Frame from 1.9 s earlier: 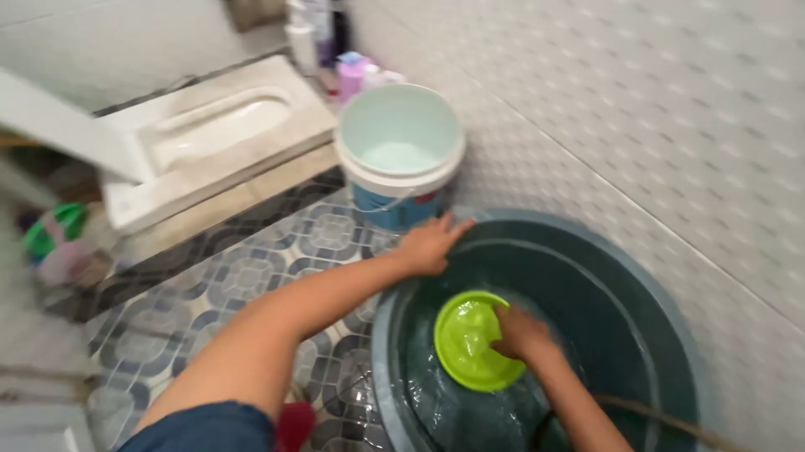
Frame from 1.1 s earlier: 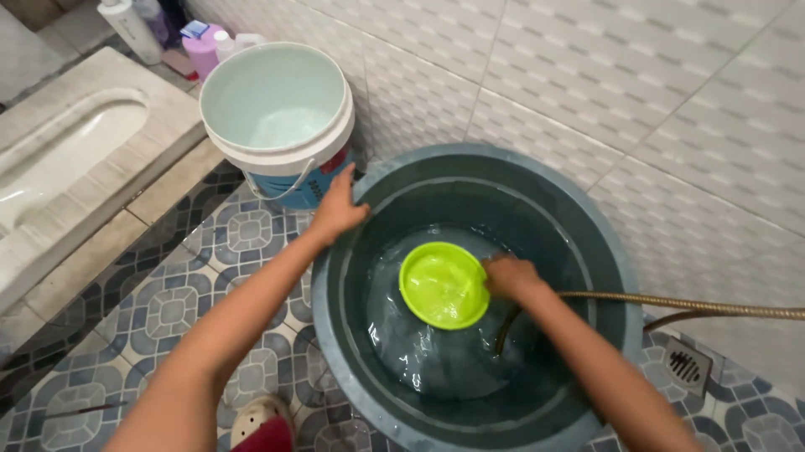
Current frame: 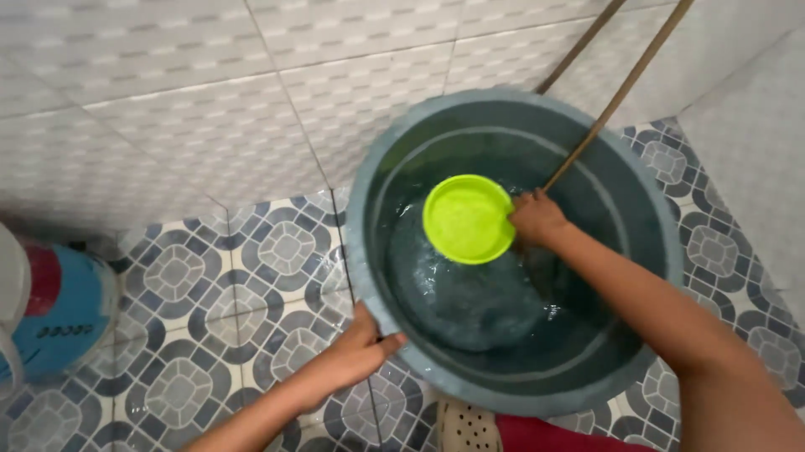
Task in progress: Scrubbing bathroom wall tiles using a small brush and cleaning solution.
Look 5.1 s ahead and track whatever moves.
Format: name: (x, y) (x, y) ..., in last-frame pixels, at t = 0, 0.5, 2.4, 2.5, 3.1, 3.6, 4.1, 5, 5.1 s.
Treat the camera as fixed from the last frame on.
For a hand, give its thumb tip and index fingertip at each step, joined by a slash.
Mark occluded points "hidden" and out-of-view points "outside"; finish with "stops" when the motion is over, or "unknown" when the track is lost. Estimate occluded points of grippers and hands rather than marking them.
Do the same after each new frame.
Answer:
large grey-blue plastic tub: (513, 251) (601, 217) (512, 220) stops
lime green plastic bowl: (469, 218) (522, 199) hidden (269, 209) (237, 283) (216, 309) (177, 342) stops
bronze flexible shower hose: (616, 100) (607, 86) hidden hidden hidden hidden hidden hidden hidden
left hand: (401, 334)/(377, 291) (504, 342)/(481, 283) outside/(131, 434) outside outside outside outside outside outside
right hand: (519, 245)/(519, 226) (530, 230)/(529, 234) unknown

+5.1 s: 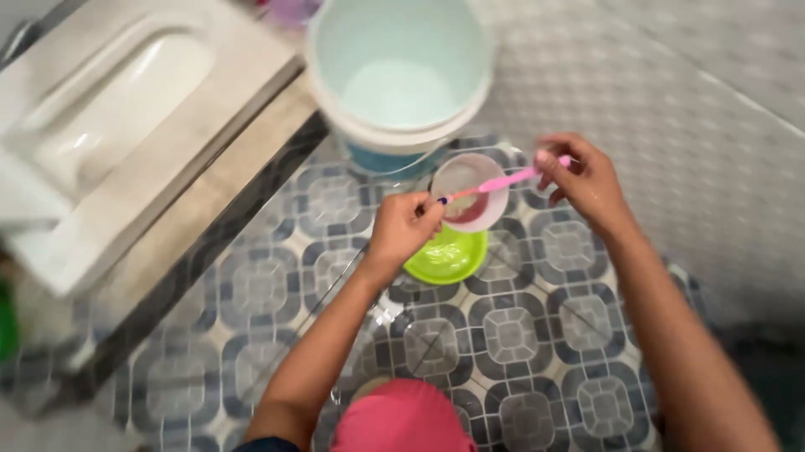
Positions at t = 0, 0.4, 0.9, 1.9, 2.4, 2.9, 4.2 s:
small translucent plastic cup: (469, 192) (587, 168) (700, 174) (706, 151) (662, 164) (660, 114) (603, 78)
pink toothbrush: (508, 180) (601, 199) (712, 181) (730, 166) (683, 177) outside (693, 27)
left hand: (436, 205)/(436, 219) (547, 177)/(523, 184) (634, 168)/(606, 169) (628, 149)/(594, 162) (598, 162)/(571, 173) (599, 109)/(580, 135) (539, 69)/(525, 102)
right hand: (544, 156)/(547, 138) (615, 217)/(616, 211) (723, 184)/(726, 180) (726, 180)/(725, 172) (680, 194)/(677, 185) outside (768, 25)/(744, 19)

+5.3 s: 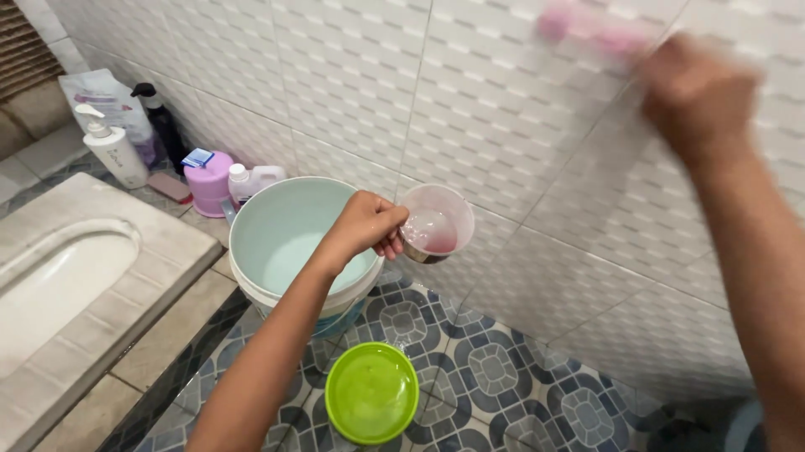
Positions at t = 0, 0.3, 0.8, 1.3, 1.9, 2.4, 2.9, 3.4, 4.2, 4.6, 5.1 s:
small translucent plastic cup: (435, 223) (444, 217) (459, 180) (435, 183) (412, 196) (422, 191) (451, 202) (448, 209) (440, 201) (406, 178) (358, 150)
pink toothbrush: (596, 31) (539, 141) (558, 143) (531, 145) (549, 68) (504, 151) (467, 220) (587, 64) (554, 61) (569, 78) (540, 91)
left hand: (403, 213)/(399, 237) (411, 204)/(409, 229) (423, 170)/(417, 193) (402, 172)/(399, 197) (379, 186)/(374, 209) (398, 184)/(393, 207) (439, 198)/(433, 196) (428, 197)/(423, 221) (416, 193)/(411, 217) (379, 172)/(378, 197) (326, 148)/(327, 177)
right hand: (639, 73)/(644, 74) (601, 127)/(587, 126) (607, 132)/(605, 138) (577, 155)/(565, 148) (593, 102)/(575, 95) (535, 170)/(525, 165) (500, 238)/(493, 230) (620, 110)/(604, 102) (555, 91)/(537, 85) (571, 111)/(554, 103) (554, 123)/(535, 111)

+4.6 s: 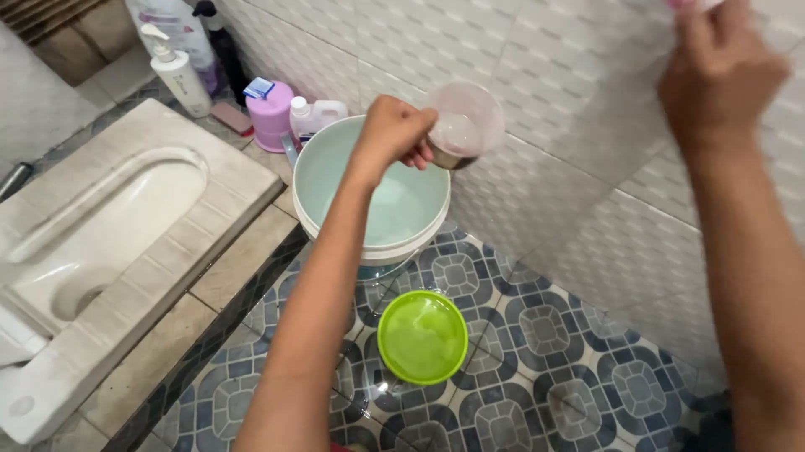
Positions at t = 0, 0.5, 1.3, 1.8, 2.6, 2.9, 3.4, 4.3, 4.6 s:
small translucent plastic cup: (463, 124) (414, 89) (422, 90) (443, 123) (470, 141) (474, 146) (472, 144) (463, 136) (459, 142)
pink toothbrush: (682, 4) (637, 23) (549, 70) (579, 81) outside (546, 139) outside (635, 36) (570, 134)
left hand: (434, 116)/(431, 145) (380, 85)/(379, 118) (384, 90)/(381, 119) (412, 112)/(406, 139) (442, 133)/(436, 157) (450, 136)/(444, 160) (445, 136)/(441, 160) (431, 128)/(430, 151) (431, 135)/(427, 157)
right hand: (675, 48)/(655, 37) (648, 64)/(627, 48) (594, 110)/(579, 95) (643, 109)/(624, 96) (736, 31)/(721, 10) (590, 166)/(574, 148) (624, 37)/(613, 22) (662, 94)/(650, 79) (617, 169)/(599, 153)

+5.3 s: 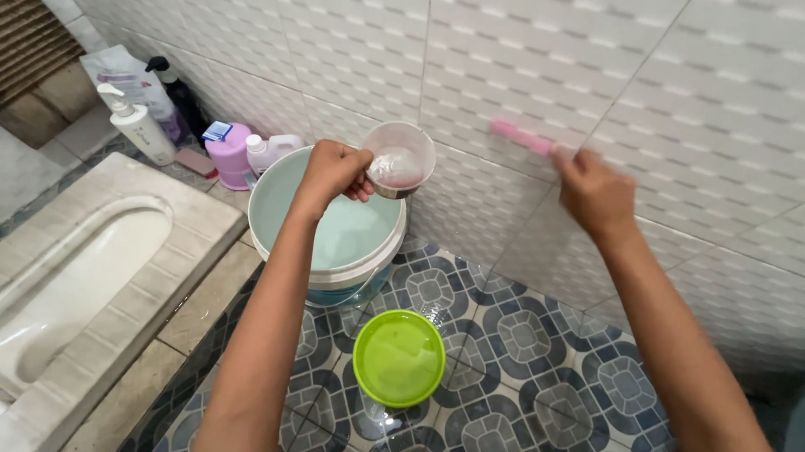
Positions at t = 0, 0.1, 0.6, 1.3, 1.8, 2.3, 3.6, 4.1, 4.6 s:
small translucent plastic cup: (398, 159) (391, 151) (384, 144) (385, 139) (390, 145) (414, 156) (456, 178) (476, 194) (473, 187)
pink toothbrush: (526, 139) (543, 81) (527, 99) (478, 150) (455, 151) (524, 169) (540, 147) (489, 217) (501, 200)
left hand: (367, 155)/(366, 177) (362, 153)/(362, 174) (353, 146)/(350, 167) (351, 139)/(350, 161) (357, 144)/(355, 166) (383, 153)/(383, 174) (438, 177)/(431, 197) (462, 192)/(444, 201) (451, 181)/(445, 203)
right hand: (573, 162)/(557, 150) (579, 128)/(570, 113) (558, 145)/(549, 132) (515, 168)/(504, 156) (495, 173)/(480, 159) (575, 183)/(556, 169) (572, 175)/(565, 169) (523, 224)/(517, 218) (543, 216)/(533, 210)

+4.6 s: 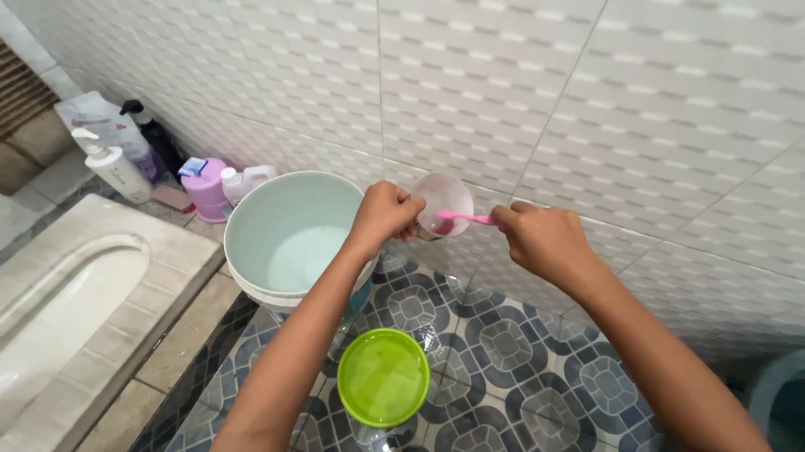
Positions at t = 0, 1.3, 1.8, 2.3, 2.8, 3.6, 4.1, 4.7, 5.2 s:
small translucent plastic cup: (441, 206) (438, 193) (435, 192) (434, 188) (434, 191) (424, 184) (429, 191) (435, 193) (415, 183)
pink toothbrush: (469, 217) outside outside (620, 35) (595, 84) (608, 95) (596, 95) (533, 152) (540, 175)
left hand: (420, 201)/(415, 223) (405, 189)/(402, 212) (401, 190)/(398, 212) (401, 185)/(397, 209) (401, 189)/(398, 211) (389, 180)/(385, 203) (396, 188)/(394, 210) (401, 188)/(398, 210) (380, 181)/(378, 203)
right hand: (510, 230)/(501, 224) outside (695, 13)/(651, 2) (701, 70)/(665, 55) (660, 110)/(632, 102) (649, 146)/(627, 128) (628, 150)/(605, 133) (593, 162)/(568, 149) (586, 190)/(562, 182)

